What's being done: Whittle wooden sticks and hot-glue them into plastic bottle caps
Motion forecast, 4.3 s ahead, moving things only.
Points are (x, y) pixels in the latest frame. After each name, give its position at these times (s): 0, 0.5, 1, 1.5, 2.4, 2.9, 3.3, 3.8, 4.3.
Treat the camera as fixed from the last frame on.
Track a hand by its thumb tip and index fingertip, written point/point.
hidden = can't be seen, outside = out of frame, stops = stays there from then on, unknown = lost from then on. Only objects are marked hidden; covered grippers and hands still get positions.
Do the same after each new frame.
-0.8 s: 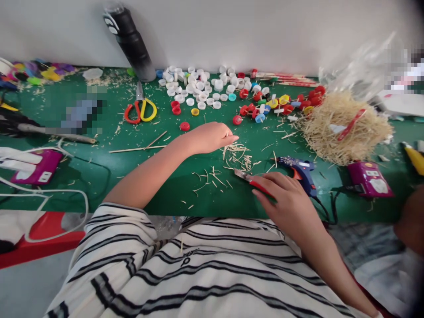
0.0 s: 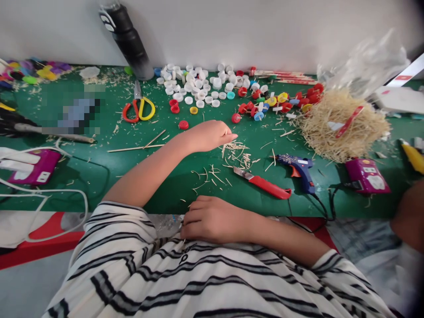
red utility knife: (262, 183) (262, 183) (262, 183) (261, 183) (251, 181) (248, 174) (248, 176) (248, 178) (246, 169)
thin wooden stick: (226, 133) (226, 133) (225, 133) (226, 132) (219, 147) (221, 154) (222, 152) (222, 152) (223, 149)
short wood sliver: (183, 242) (228, 164) hidden hidden hidden hidden hidden hidden hidden
left hand: (236, 137)/(216, 136) (236, 137)/(216, 137) (236, 136)/(217, 137) (236, 137)/(216, 136) (218, 146)/(215, 148) (221, 147)/(222, 149) (223, 145)/(224, 146) stops
right hand: (186, 236)/(182, 235) (233, 165)/(227, 164) (249, 152)/(239, 150) (255, 182)/(253, 170) (254, 185)/(244, 175) (242, 167)/(230, 159) (246, 175)/(231, 163) (245, 176)/(231, 165) (246, 171)/(231, 159)

